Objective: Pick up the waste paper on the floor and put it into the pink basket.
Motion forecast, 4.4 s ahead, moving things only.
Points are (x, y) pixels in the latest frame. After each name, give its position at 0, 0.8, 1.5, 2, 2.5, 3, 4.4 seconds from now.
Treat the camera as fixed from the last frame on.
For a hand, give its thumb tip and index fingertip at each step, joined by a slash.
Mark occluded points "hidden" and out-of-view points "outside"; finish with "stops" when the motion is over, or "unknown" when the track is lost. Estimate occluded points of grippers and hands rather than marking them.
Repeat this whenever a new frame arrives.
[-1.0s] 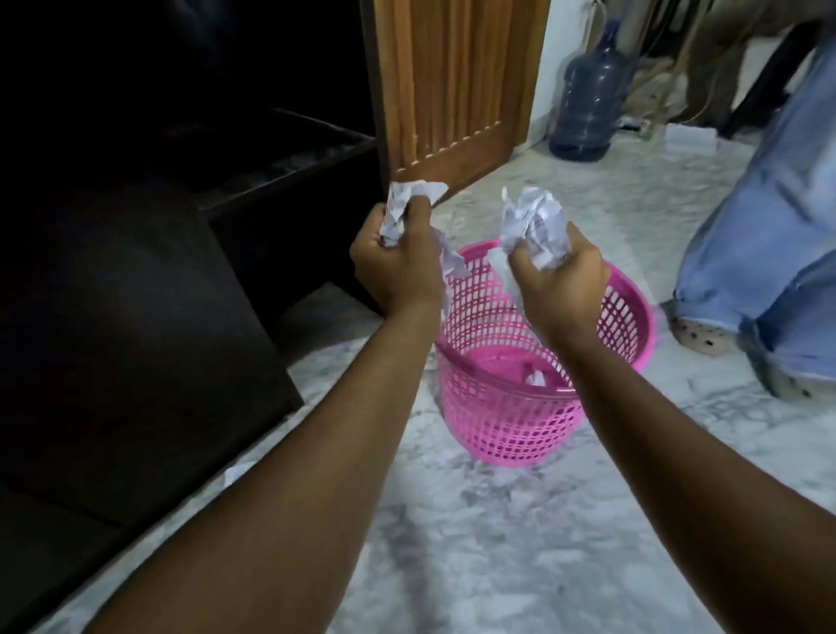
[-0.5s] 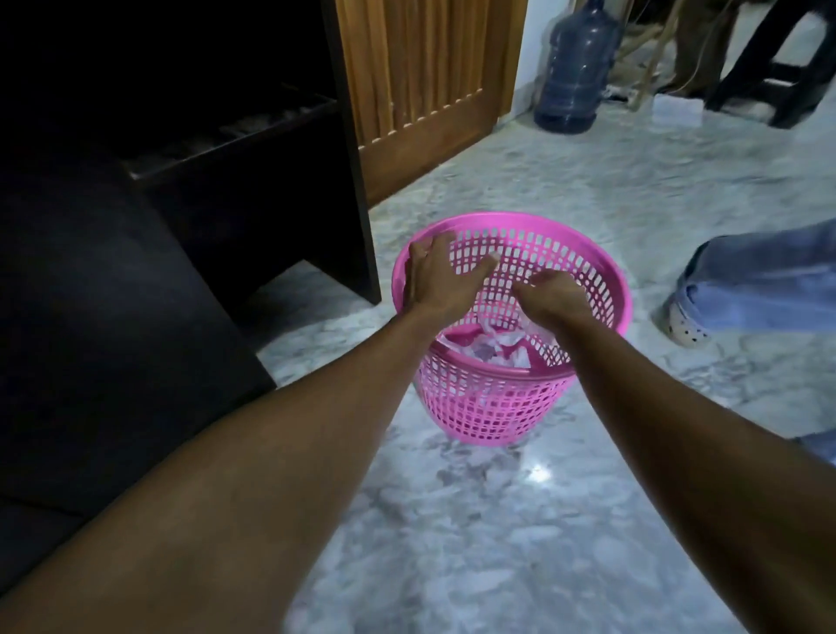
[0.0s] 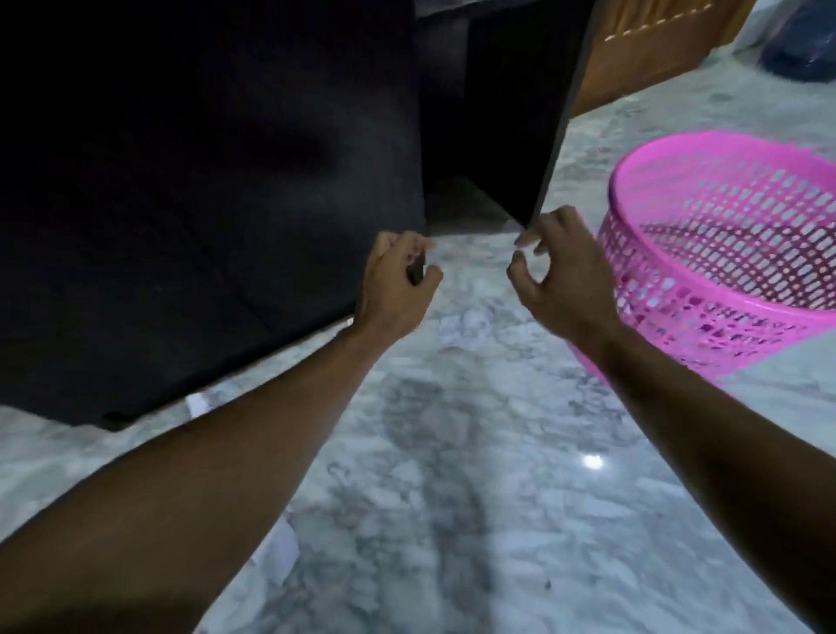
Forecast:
printed paper scrap: hidden (364, 334) (320, 345) (287, 391) (285, 418) (310, 418) hidden
large white paper scrap: (277, 549) (277, 549) (277, 549) (280, 562) (242, 460) (224, 455) (748, 221)
crumpled white paper scrap: hidden (170, 438) (170, 438) (170, 438) (170, 438) (136, 426) hidden
folded white paper scrap: (197, 405) (197, 405) (197, 405) (282, 488) (241, 397) (227, 390) (783, 176)
left hand: (434, 268)/(432, 254) (255, 451)/(207, 426) (315, 528)/(277, 467) (280, 509)/(270, 533) (249, 423)/(216, 397) (231, 412)/(170, 394) (756, 155)/(719, 195)
right hand: (521, 256)/(527, 247) (424, 333)/(471, 300) (312, 369)/(330, 340) (297, 394)/(305, 389) (283, 424)/(299, 405) (309, 424)/(323, 419) (745, 209)/(741, 243)

